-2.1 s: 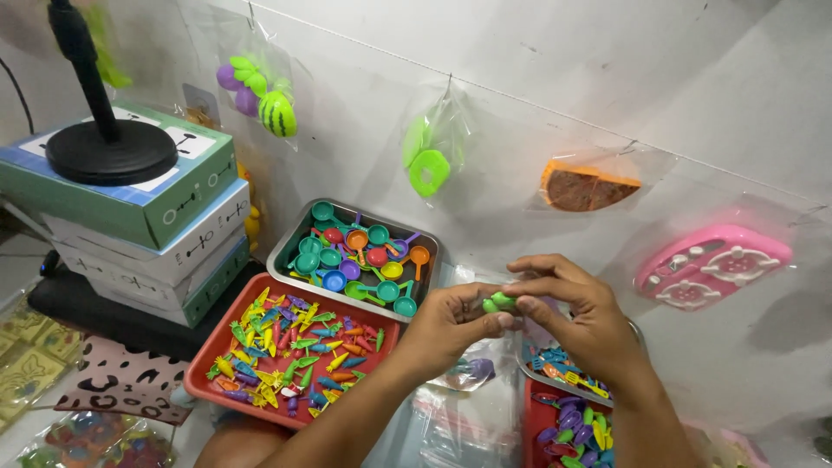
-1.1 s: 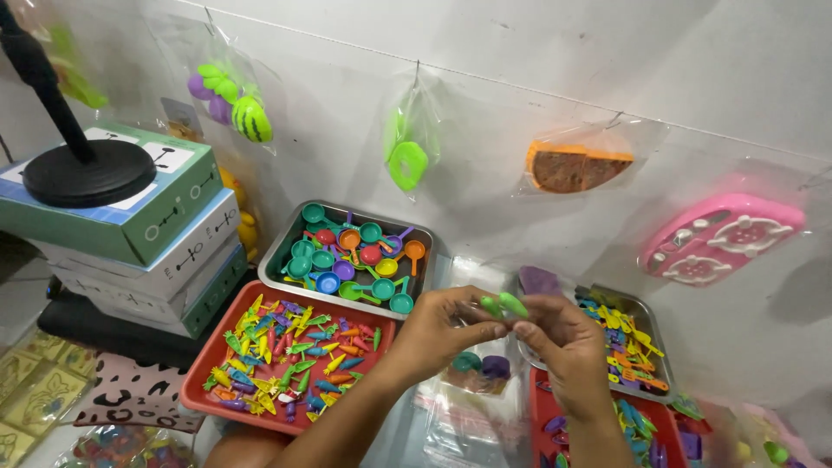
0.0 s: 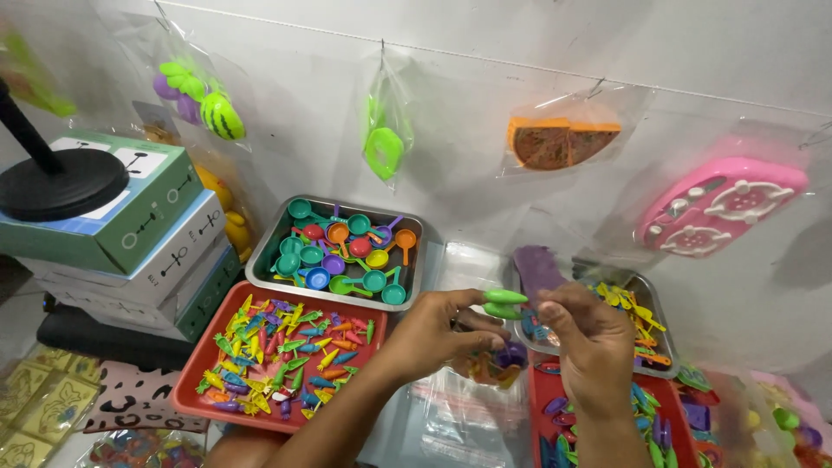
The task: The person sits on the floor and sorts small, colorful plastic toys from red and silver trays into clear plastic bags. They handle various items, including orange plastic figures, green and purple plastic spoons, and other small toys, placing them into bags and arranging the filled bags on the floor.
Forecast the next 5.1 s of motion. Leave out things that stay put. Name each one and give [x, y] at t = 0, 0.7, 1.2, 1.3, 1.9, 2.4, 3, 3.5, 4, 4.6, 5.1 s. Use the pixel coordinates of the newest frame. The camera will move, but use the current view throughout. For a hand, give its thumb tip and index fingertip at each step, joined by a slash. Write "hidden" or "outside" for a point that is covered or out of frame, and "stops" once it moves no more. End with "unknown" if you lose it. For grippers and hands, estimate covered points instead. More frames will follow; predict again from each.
left hand: [492, 345]/[501, 306] [497, 348]/[499, 323] [494, 329]/[496, 324] [495, 329]/[496, 323] [488, 324]/[488, 311] [484, 323]/[486, 316] [496, 329]/[494, 317] [492, 327]/[489, 315] [498, 344]/[495, 318] [503, 351]/[500, 320] [503, 351]/[499, 323]
right hand: [544, 313]/[546, 299] [553, 304]/[550, 285] [521, 316]/[523, 294] [521, 313]/[523, 294] [514, 317]/[512, 303] [508, 308]/[501, 306] [520, 311]/[516, 292] [511, 310]/[504, 305] [519, 322]/[520, 294] [528, 311]/[527, 304] [528, 309]/[529, 302]

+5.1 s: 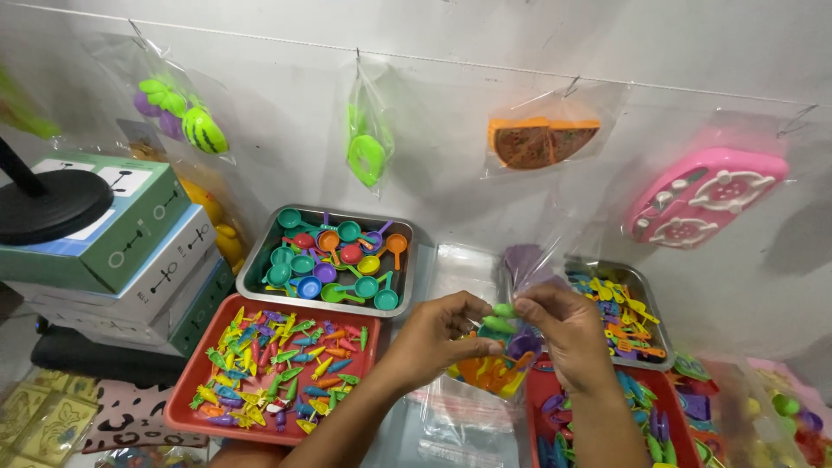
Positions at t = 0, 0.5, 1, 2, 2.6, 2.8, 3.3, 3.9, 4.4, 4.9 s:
clear plastic bag of colorful kitchen toys: [499, 348] [503, 344] [497, 347] [489, 344] [494, 349] [497, 347] [497, 347] [485, 325] [475, 324] [472, 325]
pair of green toy vegetables: [501, 317] [496, 317] [502, 320] [487, 318] [496, 317] [493, 317] [497, 324] [479, 321] [462, 308] [456, 311]
left hand: [497, 352]/[492, 323] [496, 354]/[494, 325] [492, 349]/[492, 322] [479, 342]/[479, 322] [495, 355]/[487, 323] [496, 355]/[488, 322] [499, 356]/[489, 329] [493, 348]/[497, 317] [468, 324]/[477, 298] [481, 325]/[484, 299]
right hand: [520, 308]/[521, 301] [518, 306]/[516, 300] [524, 300]/[521, 296] [510, 316]/[495, 314] [522, 304]/[518, 298] [516, 308]/[514, 302] [514, 305]/[520, 302] [504, 312]/[499, 303] [487, 331]/[484, 298] [475, 342]/[478, 327]

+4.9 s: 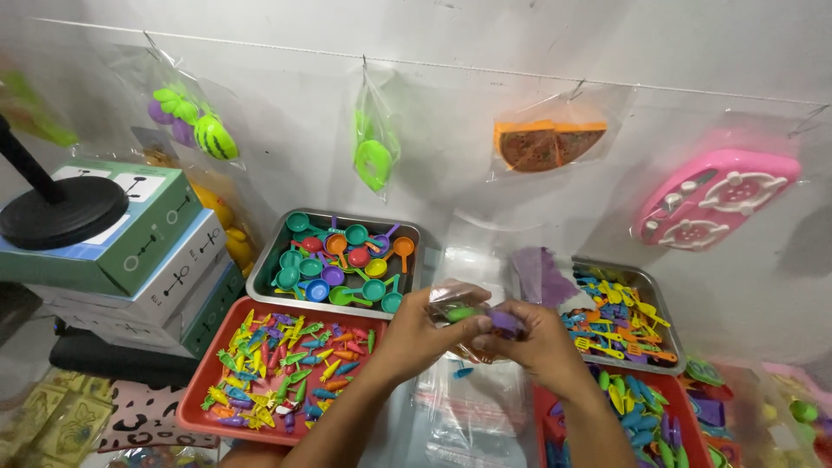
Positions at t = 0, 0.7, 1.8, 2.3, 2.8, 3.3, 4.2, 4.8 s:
clear plastic bag of colorful kitchen toys: [476, 328] [475, 330] [427, 309] [436, 315] [453, 340] [459, 348] [459, 355] [458, 357]
pair of blue toy vegetables: [463, 372] [463, 372] [462, 366] [470, 358] [570, 333] [560, 311] [519, 311] [502, 310]
left hand: [483, 328]/[487, 302] [474, 315]/[473, 301] [440, 277]/[456, 263] [440, 277]/[461, 261] [475, 307]/[484, 299] [495, 337]/[495, 320] [497, 347]/[497, 314] [496, 343]/[493, 312]
right hand: [479, 344]/[482, 330] [503, 333]/[491, 328] [465, 391]/[464, 358] [482, 364]/[472, 363] [581, 346]/[568, 321] [580, 332]/[583, 312] [545, 320]/[540, 306] [525, 327]/[518, 311]

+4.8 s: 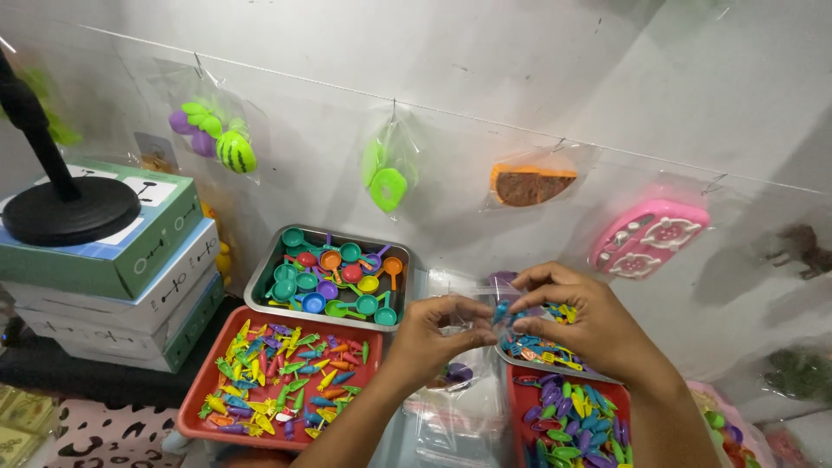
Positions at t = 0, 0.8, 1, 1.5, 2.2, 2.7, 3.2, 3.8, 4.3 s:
clear plastic bag of colorful kitchen toys: [460, 358] [459, 345] [461, 346] [480, 346] stops
pair of green toy vegetables: hidden hidden hidden [465, 349] [458, 331] stops
left hand: [493, 344]/[490, 319] [481, 320]/[481, 305] [481, 321]/[484, 305] [483, 329]/[489, 314] [494, 351]/[494, 331] [496, 353]/[494, 323] [497, 362]/[496, 334] stops
right hand: [518, 330]/[511, 317] [500, 342]/[533, 248] [467, 356]/[461, 341] [492, 332]/[489, 325] [501, 341]/[500, 325] [523, 324]/[514, 315] [532, 318]/[523, 309] [518, 329]/[513, 317] [517, 326]/[516, 318]

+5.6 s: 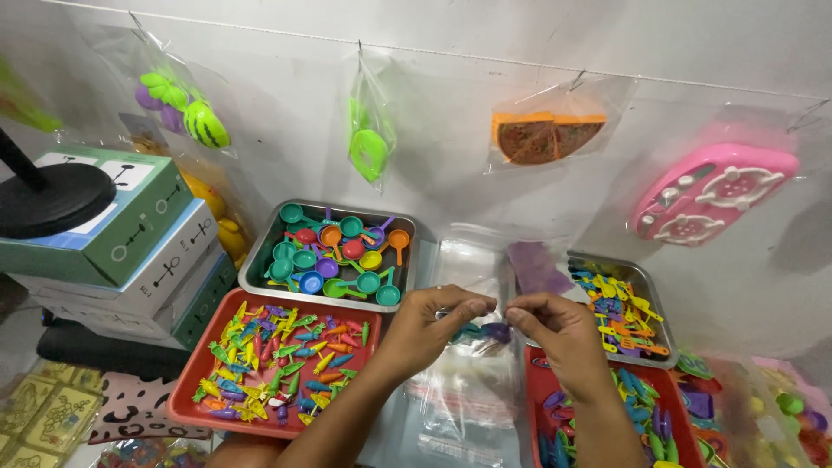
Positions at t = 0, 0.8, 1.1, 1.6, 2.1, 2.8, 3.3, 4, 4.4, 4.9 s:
clear plastic bag of colorful kitchen toys: [478, 328] [479, 323] [479, 331] [480, 321] [495, 342] [484, 314] [489, 321] [494, 329] [498, 340] [496, 345]
pair of green toy vegetables: hidden [456, 323] [456, 328] [465, 315] [469, 308] [453, 285] [469, 295] [470, 297] [476, 301] [478, 308]
pair of blue toy vegetables: [468, 331] [474, 327] [475, 333] [479, 316] [497, 321] [473, 293] [491, 304] [494, 307] [496, 313] [496, 314]
left hand: [484, 307]/[491, 304] [458, 296]/[447, 262] [460, 302]/[461, 289] [461, 312]/[463, 301] [483, 326]/[482, 286] [482, 324]/[485, 300] [493, 332]/[495, 321] [494, 336]/[498, 313] [492, 342]/[498, 323] [490, 337]/[496, 328]
right hand: [515, 318]/[509, 307] [527, 310]/[538, 284] [525, 314]/[525, 294] [516, 313]/[515, 303] [542, 303]/[541, 294] [505, 326]/[531, 270] [480, 333]/[525, 273] [593, 296]/[588, 258] [547, 317]/[554, 283] [542, 318]/[546, 286]

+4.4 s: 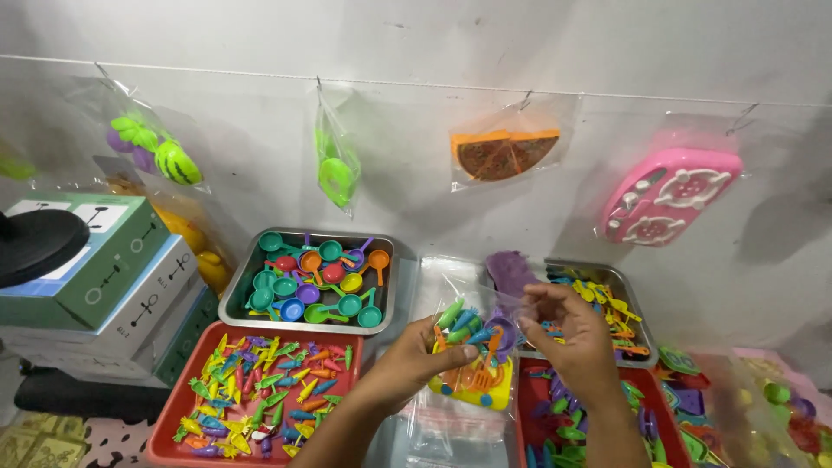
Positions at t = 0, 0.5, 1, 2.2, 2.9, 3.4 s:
clear plastic bag of colorful kitchen toys: [476, 354] [475, 359] [479, 360] [487, 371] [494, 386] [519, 423]
pair of green toy vegetables: [452, 317] [455, 323] [458, 324] [473, 340] [482, 347] [509, 373]
pair of blue toy vegetables: [473, 328] [473, 328] [476, 335] [490, 353] [497, 360] [528, 391]
left hand: [469, 357]/[476, 337] [467, 352]/[474, 342] [472, 362]/[479, 349] [481, 381]/[489, 364] [487, 390]/[491, 376] [512, 427]/[518, 407]
right hand: [522, 328]/[527, 294] [517, 329]/[518, 297] [535, 320]/[533, 304] [506, 327]/[496, 311] [516, 338]/[509, 333] [528, 361]/[522, 347]

